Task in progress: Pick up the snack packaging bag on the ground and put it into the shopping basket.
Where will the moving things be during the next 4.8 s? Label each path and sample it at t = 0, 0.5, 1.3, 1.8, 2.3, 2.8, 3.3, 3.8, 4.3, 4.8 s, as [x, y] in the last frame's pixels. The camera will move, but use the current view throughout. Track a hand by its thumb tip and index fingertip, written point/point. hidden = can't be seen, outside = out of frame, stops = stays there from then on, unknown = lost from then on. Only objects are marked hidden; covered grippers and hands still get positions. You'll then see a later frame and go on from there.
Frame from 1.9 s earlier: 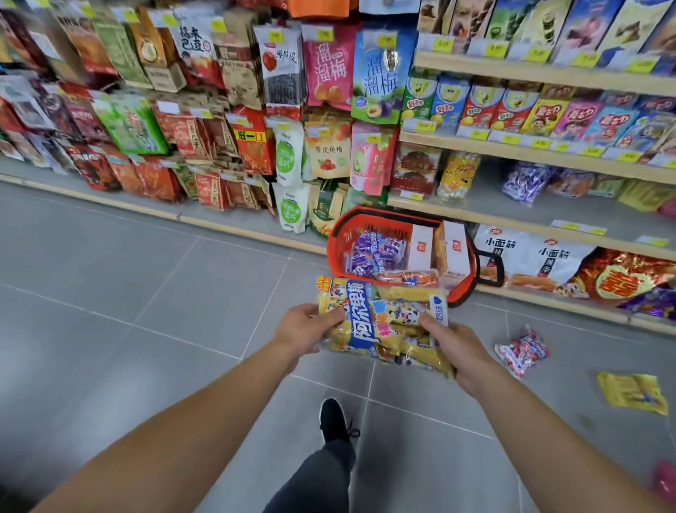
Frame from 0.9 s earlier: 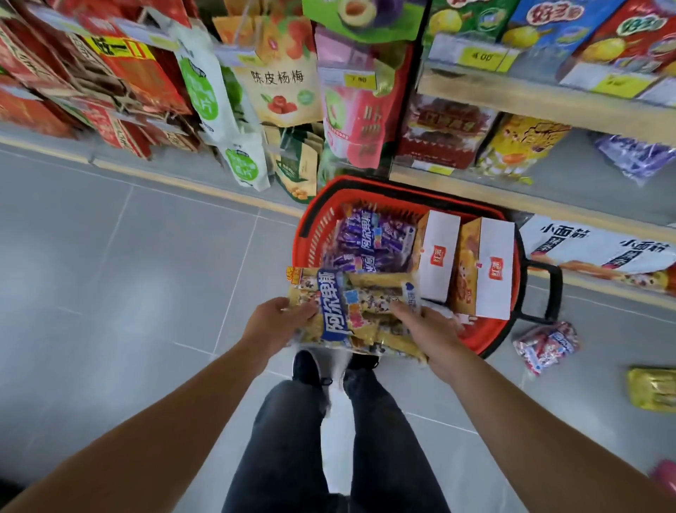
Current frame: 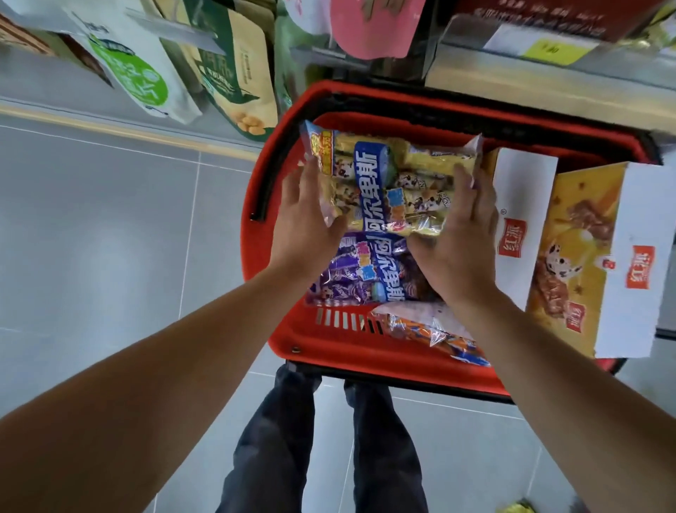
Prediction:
yellow candy bag with blue label: [391, 185] [398, 177] [405, 189] stops
left hand: [349, 216]/[318, 159] [380, 201]/[366, 138] [531, 398]/[534, 206] unknown
right hand: [412, 234]/[455, 171] [397, 215]/[429, 153] outside unknown

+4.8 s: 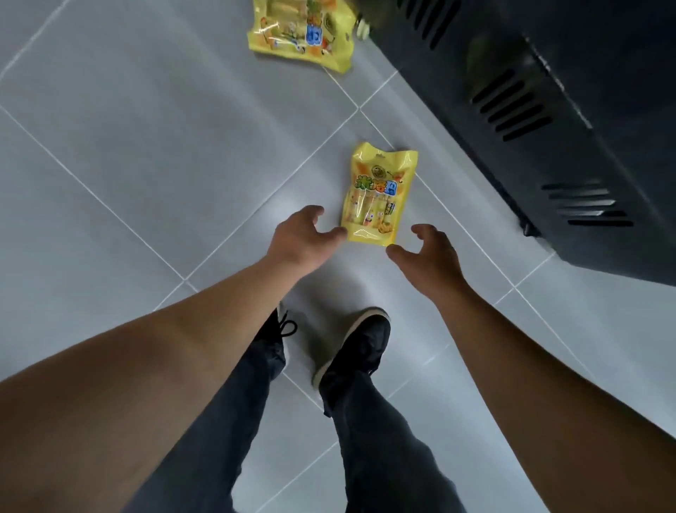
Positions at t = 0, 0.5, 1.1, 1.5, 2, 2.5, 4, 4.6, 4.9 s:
yellow rice roll snack bag: [377, 196] [378, 194] [349, 210] hidden hidden hidden hidden hidden hidden
left hand: [343, 228]/[321, 208] [358, 205]/[350, 202] [319, 249]/[316, 224] unknown
right hand: [390, 244]/[412, 226] [382, 206]/[397, 203] [347, 235]/[364, 227] unknown

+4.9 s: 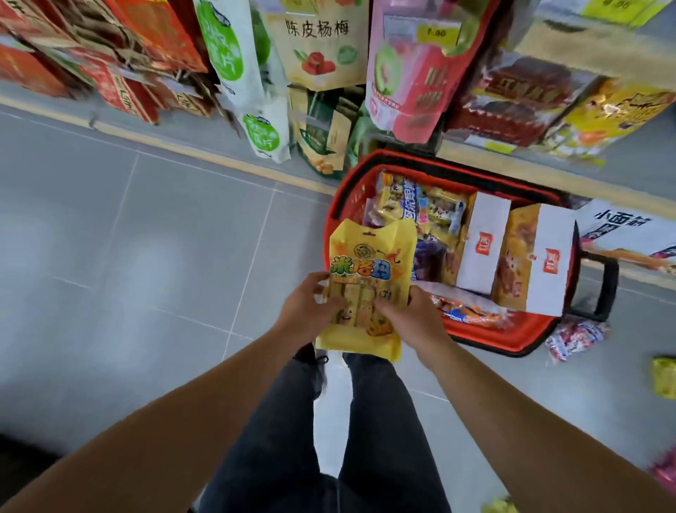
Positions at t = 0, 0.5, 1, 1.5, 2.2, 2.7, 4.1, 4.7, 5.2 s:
yellow rice roll snack bag: [367, 289] [375, 232] [358, 228] [356, 219] [355, 237] stops
left hand: [341, 294]/[334, 272] [364, 243]/[365, 229] [351, 223]/[358, 223] [344, 217]/[345, 227] [473, 404]/[475, 386] outside outside outside outside
right hand: [370, 297]/[380, 289] [368, 238]/[381, 229] [353, 233]/[354, 221] [357, 226]/[366, 220] [479, 452]/[510, 436] outside outside outside outside

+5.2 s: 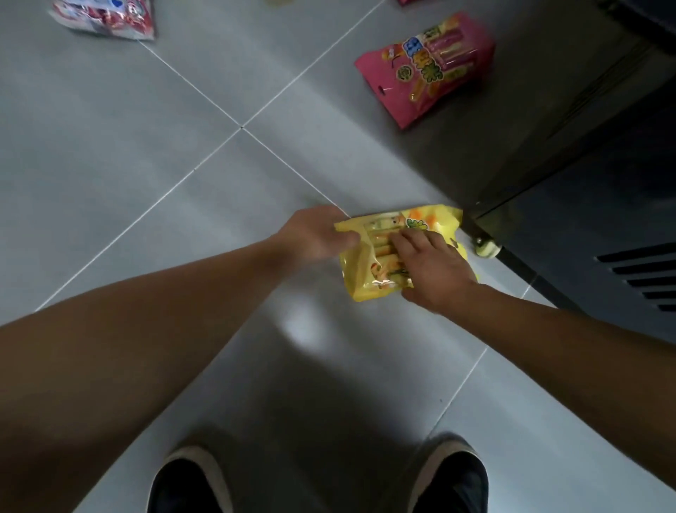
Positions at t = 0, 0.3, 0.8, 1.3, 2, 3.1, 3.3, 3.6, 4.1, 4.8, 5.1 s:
yellow rice roll snack bag: [399, 250] [355, 256] [353, 236] [305, 147] hidden hidden hidden hidden hidden hidden hidden
left hand: [360, 234]/[346, 224] [324, 254]/[301, 247] [331, 259]/[327, 254] [276, 193]/[267, 190] unknown
right hand: [401, 289]/[393, 232] [394, 276]/[368, 227] [363, 253]/[369, 241] [322, 177]/[337, 150] unknown

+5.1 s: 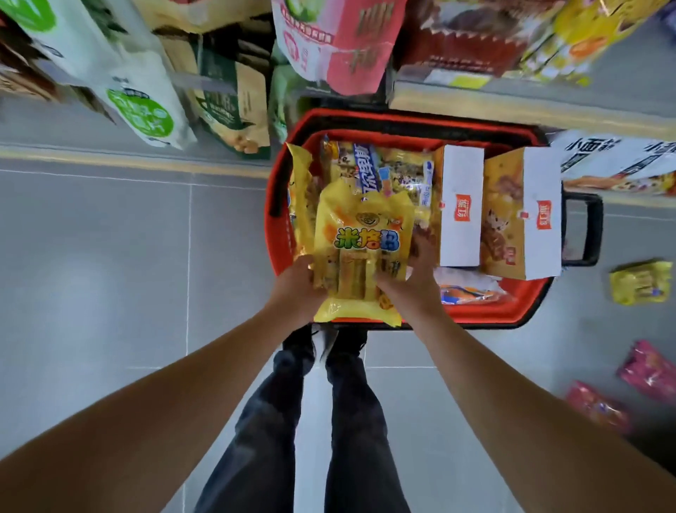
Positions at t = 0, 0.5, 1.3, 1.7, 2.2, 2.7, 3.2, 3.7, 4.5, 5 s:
yellow rice roll snack bag: [361, 254] [358, 247] [350, 246] [355, 248] stops
left hand: [325, 290]/[320, 260] [335, 276]/[326, 233] [341, 279]/[351, 232] [376, 311]/[373, 265] outside outside outside outside outside [614, 412]/[609, 405]
right hand: [373, 275]/[405, 236] [357, 275]/[384, 232] [355, 283]/[375, 230] [436, 342]/[462, 301] outside outside outside outside outside/[670, 442] [606, 420]/[593, 429]

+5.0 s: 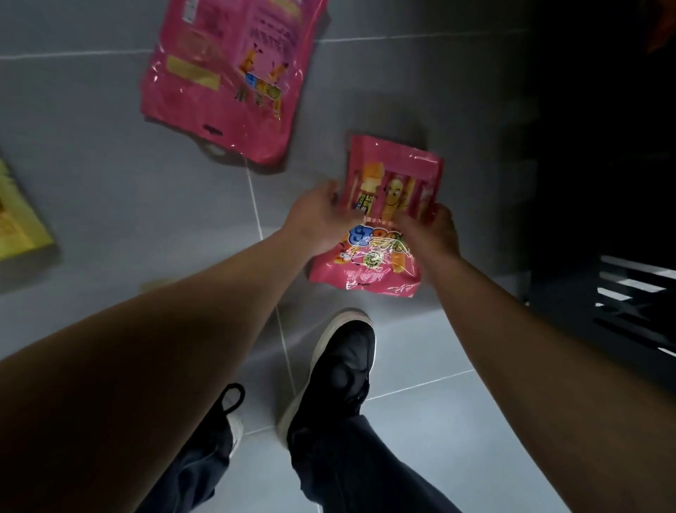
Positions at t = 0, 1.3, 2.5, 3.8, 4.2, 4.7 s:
pink rice roll snack bag: [378, 216] hidden hidden hidden outside outside

